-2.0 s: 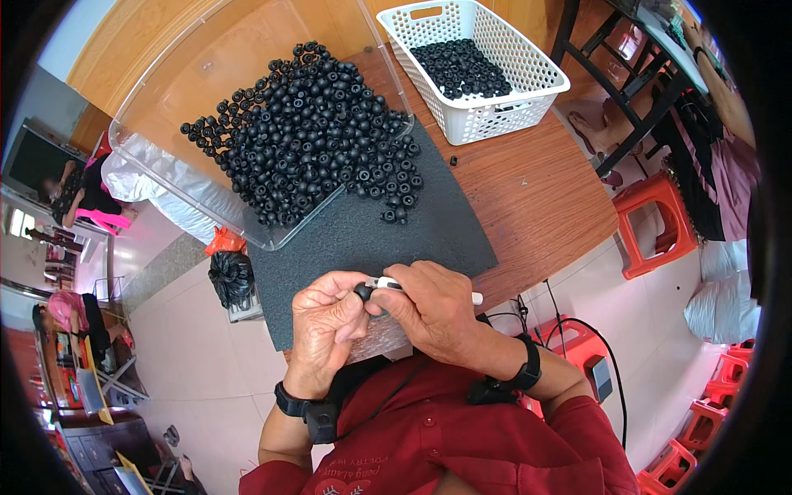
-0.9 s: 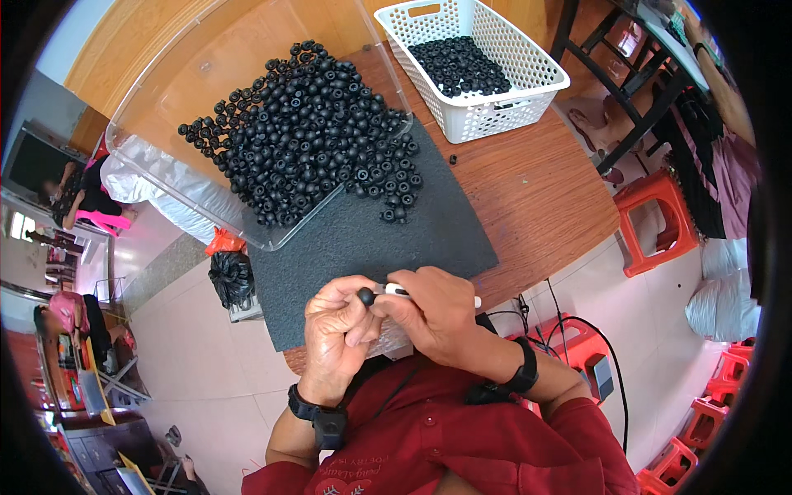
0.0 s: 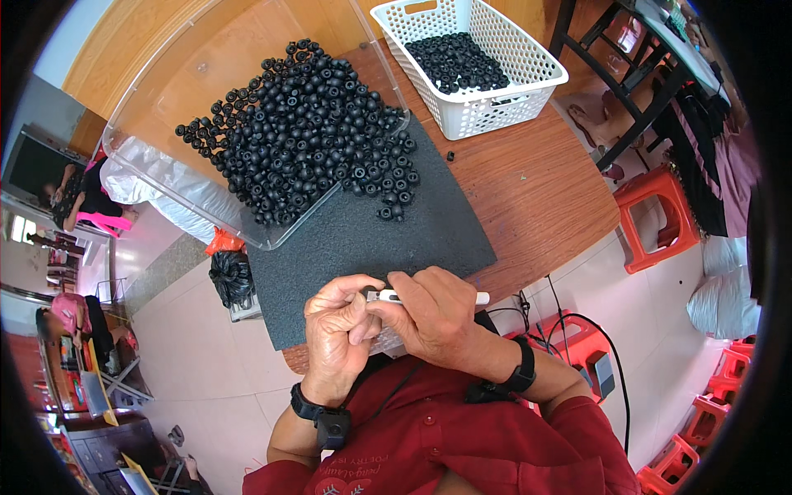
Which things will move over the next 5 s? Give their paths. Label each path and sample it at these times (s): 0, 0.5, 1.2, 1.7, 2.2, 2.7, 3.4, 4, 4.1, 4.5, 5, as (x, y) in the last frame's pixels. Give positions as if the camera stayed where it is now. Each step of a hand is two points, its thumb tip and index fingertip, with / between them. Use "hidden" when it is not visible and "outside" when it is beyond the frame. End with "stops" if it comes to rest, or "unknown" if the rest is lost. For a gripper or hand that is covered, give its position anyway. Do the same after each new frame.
white utility knife: (424, 297) (454, 294) (468, 288) (455, 296) (449, 293) (427, 287) (423, 292) (422, 295) (422, 295) (423, 296) (417, 290)
black plastic bead: (369, 293) (378, 232) hidden hidden hidden hidden hidden hidden hidden hidden hidden
black plastic bead: (398, 217) (398, 217) (398, 217) (382, 233) (365, 251) (366, 285) (367, 289) stops
left hand: (360, 300)/(370, 283) (369, 215)/(388, 233) (374, 199)/(379, 184) (387, 226)/(382, 207) (360, 248)/(363, 247) (355, 281)/(368, 273) (353, 288)/(368, 278) (352, 288)/(370, 281) (352, 289)/(370, 281) (355, 290)/(369, 282) (348, 291)/(367, 280)
right hand: (373, 306)/(397, 290) (411, 302)/(426, 287) (427, 296)/(443, 283) (414, 302)/(430, 292) (406, 297)/(421, 288) (378, 297)/(401, 285) (369, 304)/(395, 279) (370, 304)/(393, 281) (370, 304)/(394, 283) (371, 305)/(393, 287) (379, 297)/(396, 292)

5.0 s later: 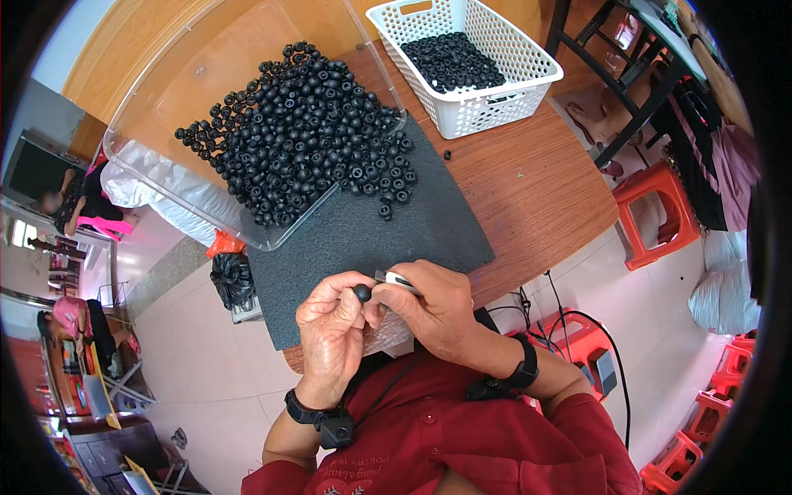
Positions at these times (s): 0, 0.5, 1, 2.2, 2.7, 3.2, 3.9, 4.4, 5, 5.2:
white utility knife: (415, 288) (412, 293) (423, 282) (428, 271) (427, 284) (423, 287) (425, 291) (430, 298) (429, 290) (427, 291)
black plastic bead: (385, 210) (385, 210) (385, 210) (365, 262) (366, 284) (366, 288) (370, 289) stops
left hand: (346, 290)/(365, 279) (360, 293)/(370, 277) (350, 256)/(363, 259) (360, 259)/(373, 250) (364, 291)/(368, 268) (363, 296)/(364, 274) stops
right hand: (376, 296)/(393, 290) (375, 295)/(389, 296) (393, 285)/(402, 281) (401, 274)/(412, 269) (378, 293)/(397, 270) (371, 301)/(395, 277) (372, 304)/(400, 287) (376, 308)/(399, 289) (377, 304)/(402, 277) (376, 305)/(401, 281)

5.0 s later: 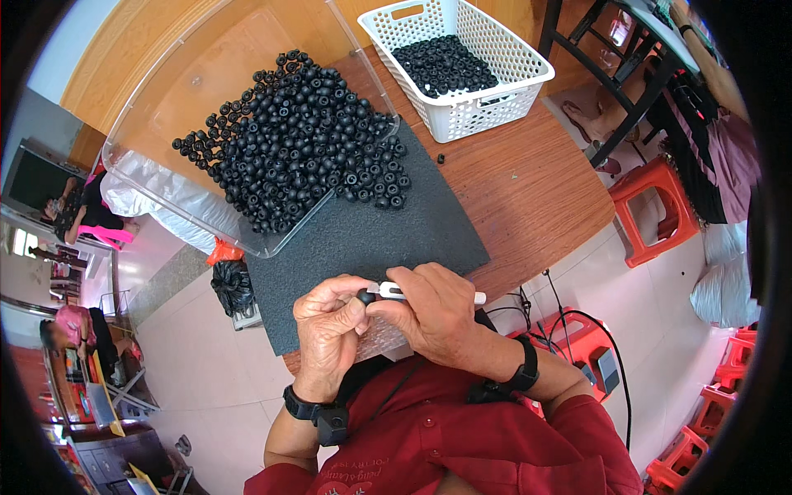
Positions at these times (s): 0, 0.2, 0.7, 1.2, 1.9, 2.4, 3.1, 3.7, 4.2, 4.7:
white utility knife: (423, 293) (421, 295) (424, 298) (428, 286) (470, 245) (454, 273) (448, 280) (446, 285) (432, 288) (432, 282)
black plastic bead: (366, 297) (367, 296) (370, 295) (389, 288) (421, 237) (401, 268) (392, 276) (389, 283) stops
left hand: (358, 305)/(362, 283) (361, 305)/(364, 282) (366, 306)/(369, 284) (380, 295)/(386, 274) (414, 243)/(415, 226) (393, 275)/(395, 255) (380, 278)/(391, 260) (377, 285)/(386, 269) (371, 288)/(384, 272) (375, 285)/(387, 264)
right hand: (372, 309)/(395, 281) (371, 310)/(395, 285) (373, 312)/(400, 300) (396, 289)/(403, 287) (451, 252)/(454, 240) (417, 274)/(426, 254) (408, 281)/(421, 267) (391, 295)/(418, 265) (390, 297)/(410, 288) (399, 286)/(404, 281)

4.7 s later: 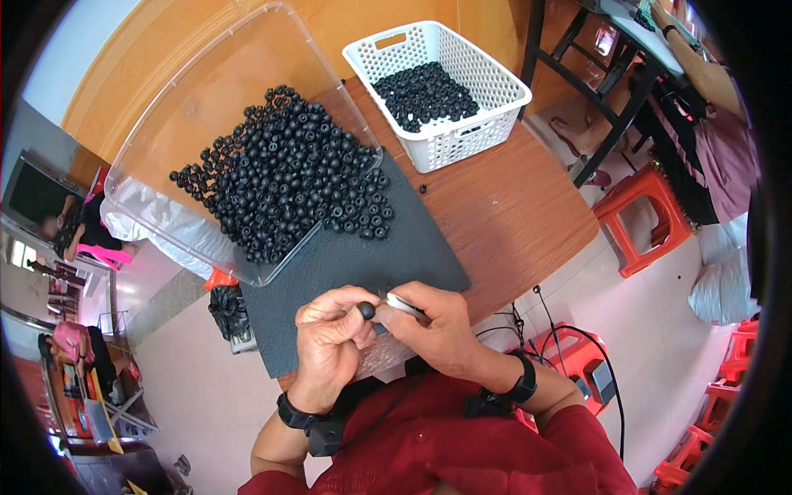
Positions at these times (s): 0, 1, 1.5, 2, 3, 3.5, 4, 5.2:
white utility knife: (412, 309) (438, 305) (436, 313) (425, 310) (400, 315) (405, 318) (405, 325) (414, 306)
black plastic bead: hidden hidden hidden (351, 294) (351, 315) (356, 318) (356, 322) (318, 281)
left hand: (357, 314)/(369, 293) (374, 233)/(378, 219) (376, 269)/(373, 263) (354, 297)/(355, 284) (339, 315)/(353, 301) (341, 316)/(356, 304) (342, 321)/(356, 308) (323, 254)/(330, 261)
right hand: (381, 314)/(387, 308) (412, 308)/(413, 304) (411, 315)/(415, 313) (397, 313)/(406, 305) (363, 320)/(374, 308) (361, 329)/(376, 303) (361, 335)/(378, 319) (387, 310)/(398, 307)

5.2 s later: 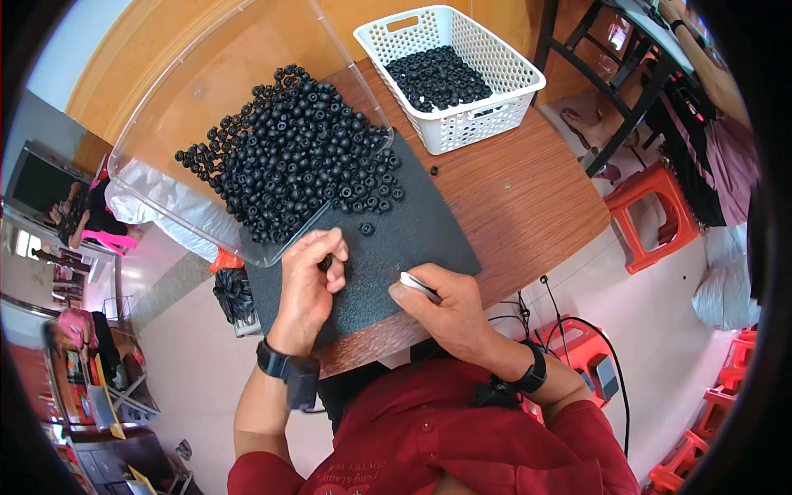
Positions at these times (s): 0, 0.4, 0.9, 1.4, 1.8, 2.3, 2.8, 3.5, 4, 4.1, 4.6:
white utility knife: (424, 290) (429, 287) (433, 287) (421, 297) (422, 299) (425, 303) (428, 308) (432, 298) (443, 291) (445, 289) (450, 289)
black plastic bead: (366, 229) (366, 228) (363, 251) (364, 297) (368, 300) (370, 305) (371, 308) (365, 292) (341, 265) (346, 250) hidden
left hand: (331, 234)/(339, 242) (361, 232)/(361, 222) (369, 256)/(360, 241) (356, 300)/(366, 282) (358, 302)/(368, 286) (359, 307)/(371, 290) (359, 306)/(374, 298) (349, 288)/(368, 281) (345, 231)/(357, 239) (357, 217)/(365, 226) (382, 218)/(378, 199)
right hand: (397, 292)/(407, 290) (403, 290)/(409, 287) (404, 288)/(415, 286) (388, 297)/(393, 290) (382, 302)/(396, 296) (377, 314)/(396, 289) (380, 318)/(401, 306) (391, 303)/(410, 300) (402, 296)/(418, 289) stops

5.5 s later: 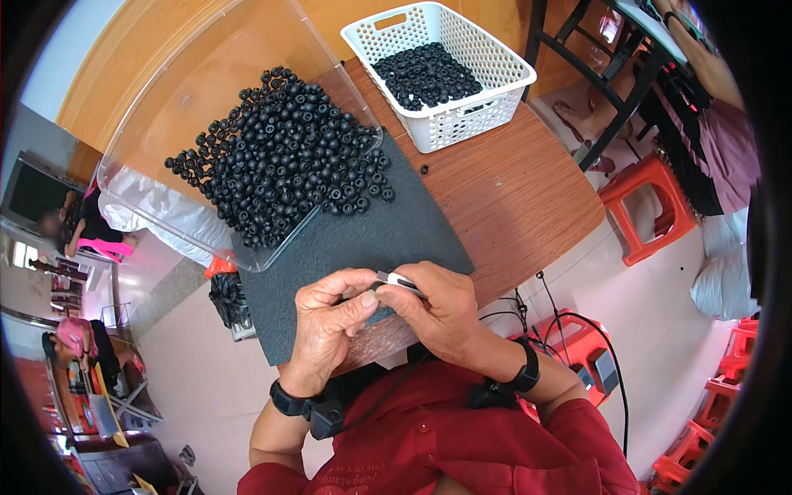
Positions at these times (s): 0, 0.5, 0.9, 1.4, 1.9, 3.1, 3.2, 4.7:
white utility knife: (418, 288) (409, 293) (408, 300) (411, 302) (414, 305) (441, 294) (442, 293) (441, 286)
black plastic bead: (374, 290) (358, 302) (357, 300) (357, 301) (359, 302) hidden hidden hidden
left hand: (371, 298)/(374, 277) (343, 306)/(364, 294) (341, 302)/(357, 289) (341, 301)/(360, 291) (344, 301)/(363, 295) (401, 95)/(401, 108) (404, 80)/(403, 95) (375, 271)/(374, 250)
right hand: (381, 293)/(396, 287) (379, 299)/(385, 294) (372, 305)/(380, 293) (371, 305)/(385, 298) (364, 315)/(382, 293) (416, 296)/(420, 289) (418, 296)/(421, 290) (415, 291)/(420, 279)

